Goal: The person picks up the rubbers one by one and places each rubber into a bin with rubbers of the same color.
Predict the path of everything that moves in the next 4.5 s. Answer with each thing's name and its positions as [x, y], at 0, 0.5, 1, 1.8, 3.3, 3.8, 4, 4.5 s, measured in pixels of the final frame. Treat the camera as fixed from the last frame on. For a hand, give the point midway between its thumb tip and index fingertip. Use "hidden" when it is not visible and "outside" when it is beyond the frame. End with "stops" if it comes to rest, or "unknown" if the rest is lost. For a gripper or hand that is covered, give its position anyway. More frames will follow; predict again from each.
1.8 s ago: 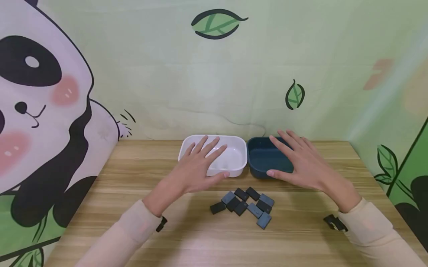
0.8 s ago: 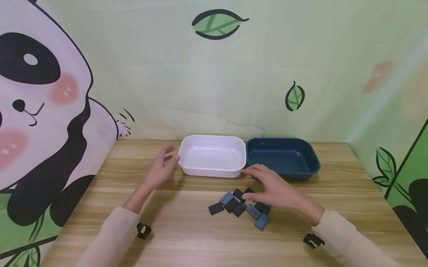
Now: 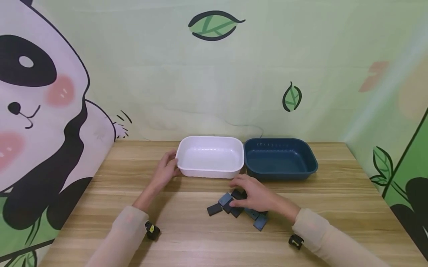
blue-gray rubber: [225, 200] [225, 199] [222, 199] [221, 199] [209, 165] [207, 151] [207, 149] [205, 149]
right hand: [226, 190] [224, 194] [220, 195] [217, 195] [207, 162] [205, 150] stops

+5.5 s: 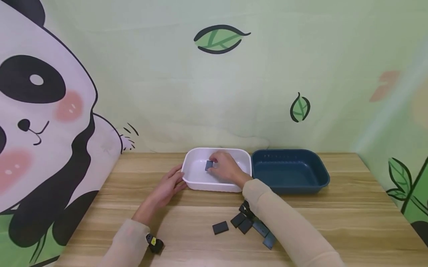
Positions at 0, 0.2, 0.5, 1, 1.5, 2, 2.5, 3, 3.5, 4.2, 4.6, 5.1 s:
right hand: [207, 163] [207, 164] [207, 165] [208, 165] [215, 163] [230, 182] [248, 209] [254, 220] [253, 221] stops

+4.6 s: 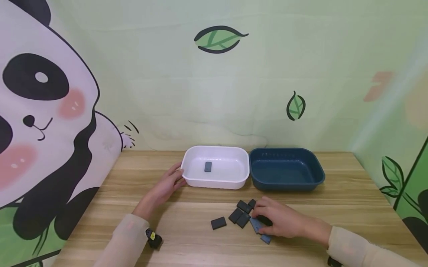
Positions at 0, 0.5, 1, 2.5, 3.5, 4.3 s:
blue-gray rubber: [256, 225] [255, 225] [255, 220] [224, 164] [220, 166] [220, 167]
right hand: [250, 218] [248, 219] [248, 213] [221, 162] stops

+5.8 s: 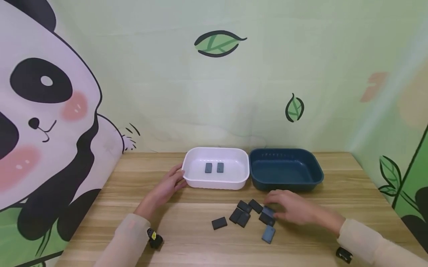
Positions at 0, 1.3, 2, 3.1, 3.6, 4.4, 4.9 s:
blue-gray rubber: [270, 212] [273, 214] [275, 214] [237, 183] [219, 170] [208, 175] [207, 176]
right hand: [261, 203] [264, 208] [266, 208] [233, 179] [216, 168] [207, 172] [206, 173]

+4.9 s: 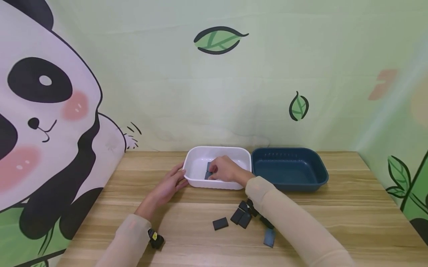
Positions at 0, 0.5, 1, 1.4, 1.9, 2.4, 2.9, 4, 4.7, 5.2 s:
right hand: [207, 172] [207, 173] [207, 173] [207, 173] [210, 169] [225, 175] [244, 194] [262, 229] [261, 231] [262, 233]

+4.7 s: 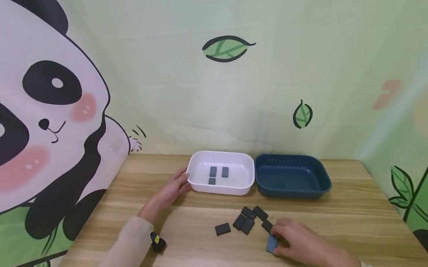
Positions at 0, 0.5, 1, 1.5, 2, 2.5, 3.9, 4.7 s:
blue-gray rubber: [272, 244] [273, 245] [270, 232] [250, 188] [232, 175] [225, 178] [224, 181] [223, 182]
right hand: [264, 237] [265, 239] [261, 225] [245, 185] [229, 171] [222, 173] [223, 178] [222, 177]

